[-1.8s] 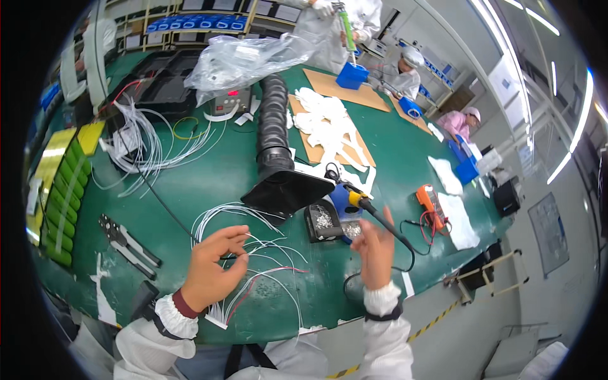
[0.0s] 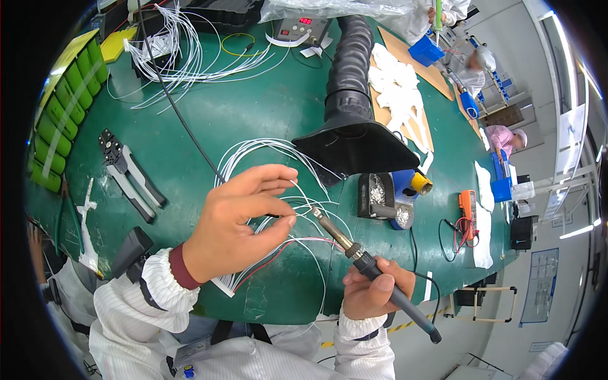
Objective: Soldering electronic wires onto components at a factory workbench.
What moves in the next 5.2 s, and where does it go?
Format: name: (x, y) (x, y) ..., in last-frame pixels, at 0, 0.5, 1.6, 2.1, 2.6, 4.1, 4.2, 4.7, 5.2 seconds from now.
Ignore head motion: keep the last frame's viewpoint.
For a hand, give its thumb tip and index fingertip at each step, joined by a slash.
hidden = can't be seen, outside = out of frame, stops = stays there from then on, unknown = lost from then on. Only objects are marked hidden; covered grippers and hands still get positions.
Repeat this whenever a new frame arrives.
soldering iron: (372, 271) (374, 270) (373, 268) (372, 268) (372, 270) (437, 207) stops
white wire harness with connector: (266, 195) (264, 194) (262, 196) (262, 195) (262, 197) (264, 204) (260, 205) (255, 224) (239, 270)
long thin black cable: (179, 116) (177, 114) (179, 113) (178, 113) (175, 114) (198, 125) (188, 129) (142, 116) (137, 108)
left hand: (284, 221)/(289, 216) (286, 222)/(291, 216) (287, 223)/(291, 216) (287, 222)/(292, 216) (287, 223)/(292, 216) (288, 281)/(290, 275) (285, 279)/(286, 273) (264, 192)/(259, 196) (257, 181)/(250, 182)
right hand: (382, 282)/(385, 260) (387, 283)/(386, 258) (387, 284)/(388, 258) (387, 285)/(387, 258) (389, 285)/(386, 261) (355, 221)/(349, 208) (318, 211)/(312, 196) (286, 223)/(280, 205) (277, 284)/(278, 269)

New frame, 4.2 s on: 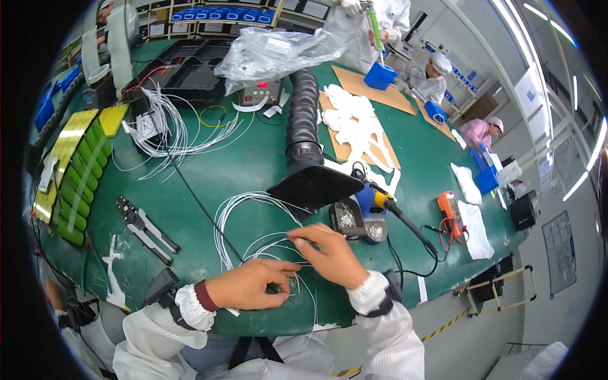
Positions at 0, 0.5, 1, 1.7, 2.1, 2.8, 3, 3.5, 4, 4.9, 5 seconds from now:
white wire harness with connector: (255, 244) (254, 260) (246, 298) (240, 278) (247, 290) (252, 281) (255, 281) (250, 285) (260, 251) (261, 246) (261, 245)
long thin black cable: (192, 193) (156, 185) (150, 179) (148, 189) (136, 192) (137, 172) (150, 172) (169, 187) (188, 183) (188, 192) (178, 194)
left hand: (284, 300)/(285, 296) (256, 233)/(252, 237) (250, 227)/(245, 228) (249, 228)/(245, 231) (245, 225)/(243, 228) (238, 208)/(239, 210) (252, 222)/(254, 222) (257, 228)/(257, 225) (277, 266)/(277, 260) (272, 270)/(273, 264) (274, 272)/(273, 267)
right hand: (301, 242)/(295, 232) (279, 257)/(272, 243) (279, 306)/(278, 294) (282, 282)/(283, 277) (297, 309)/(299, 301) (318, 218)/(319, 217) (312, 227)/(316, 225) (323, 250)/(326, 248) (297, 261)/(302, 253) (292, 273)/(298, 262) (292, 273)/(298, 262)

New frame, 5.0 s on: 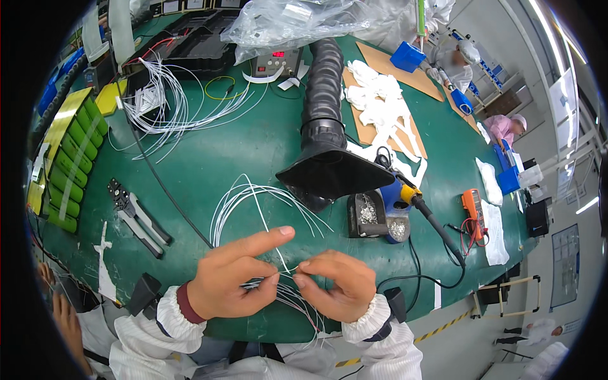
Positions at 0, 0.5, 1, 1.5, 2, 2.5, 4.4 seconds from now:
soldering iron: (428, 214) (428, 214) (428, 214) (428, 214) (434, 226) (373, 324) (352, 302)
white wire harness with connector: (258, 242) (270, 243) (283, 217) (272, 246) (258, 259) (258, 263) (252, 255)
long thin black cable: (159, 180) (186, 187) (182, 188) (177, 188) (157, 182) stops
left hand: (272, 275)/(271, 270) (275, 276)/(272, 272) (254, 267)/(254, 263) (278, 267)/(277, 263) (278, 265)/(271, 264) (274, 267)/(269, 263) (272, 264)/(265, 262)
right hand: (294, 277)/(302, 266) (293, 276)/(298, 265) (287, 256)/(294, 254) (417, 241)/(427, 227) (442, 223)/(436, 214) (375, 342)/(403, 318) (377, 311)/(386, 303)

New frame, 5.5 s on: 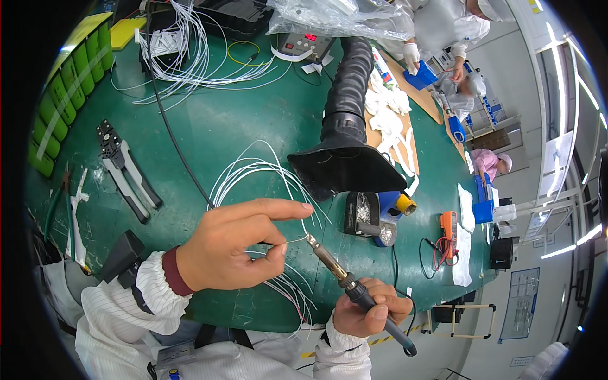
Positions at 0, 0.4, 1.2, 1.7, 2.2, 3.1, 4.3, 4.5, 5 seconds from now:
soldering iron: (361, 295) (360, 295) (360, 294) (360, 295) (359, 294) (359, 294) (427, 230) stops
white wire harness with connector: (260, 236) (260, 236) (260, 237) (260, 237) (260, 237) (258, 236) (264, 234) (263, 232) (260, 263)
long thin black cable: (170, 135) (170, 136) (173, 138) (173, 138) (174, 139) (172, 139) (184, 134) (184, 132) (164, 118)
right hand: (384, 305)/(384, 297) (385, 304)/(383, 297) (384, 304)/(383, 298) (384, 305)/(383, 299) (383, 305)/(383, 298) (382, 305)/(382, 299) (418, 224)/(416, 225) (355, 237)/(352, 225) (330, 269)/(330, 267)

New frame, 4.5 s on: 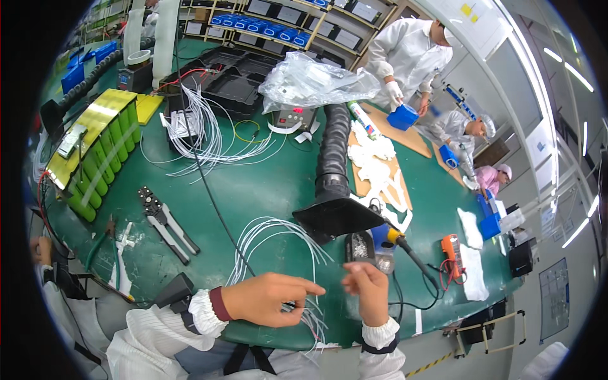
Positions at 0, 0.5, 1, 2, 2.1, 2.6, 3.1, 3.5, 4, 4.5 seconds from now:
white wire harness with connector: (275, 268) (276, 292) (279, 294) (262, 295) (261, 295) (261, 294) (261, 295) (261, 296) (267, 296) (261, 296)
long thin black cable: (212, 199) (198, 190) (200, 185) (174, 179) (177, 173) (181, 173) (180, 175) (174, 177) (213, 181) (183, 175)
left hand: (299, 314)/(296, 309) (281, 261)/(281, 257) (281, 275)/(278, 269) (255, 221)/(255, 222) (252, 218)/(252, 219) (257, 219)/(257, 221) (258, 222)/(258, 222) (253, 217)/(253, 219) (280, 259)/(285, 252) (262, 234)/(263, 235)
right hand: (353, 269)/(352, 261) (335, 296)/(335, 295) (328, 257)/(332, 256) (307, 243)/(312, 242) (307, 243)/(312, 243) (305, 242)/(309, 241) (307, 239)/(312, 239) (311, 239)/(311, 234) (295, 256)/(298, 249) (311, 254)/(311, 250)

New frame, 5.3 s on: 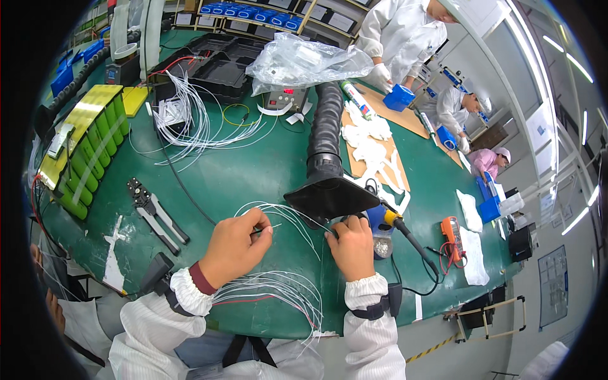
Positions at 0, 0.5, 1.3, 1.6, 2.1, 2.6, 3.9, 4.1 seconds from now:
soldering iron: (409, 236) (409, 236) (409, 236) (409, 236) (424, 245) (360, 291) (339, 291) (339, 291)
white wire harness with connector: (261, 284) (269, 280) (275, 268) (271, 260) (272, 259) (271, 257) (266, 254) hidden
long thin black cable: (174, 173) (209, 169) (197, 182) (180, 183) (182, 182) (191, 183) (191, 183) hidden
left hand: (266, 231)/(261, 230) (280, 261)/(284, 256) (280, 260)/(281, 256) (278, 259)/(279, 256) (278, 256)/(278, 253) (274, 256)/(275, 253) (280, 254)/(276, 249) unknown
right hand: (331, 230)/(335, 229) (300, 255)/(304, 249) (297, 255)/(300, 243) (390, 255)/(389, 239) (424, 239)/(423, 240) (370, 303)/(374, 290) (348, 309)/(357, 289) (348, 310)/(357, 288)

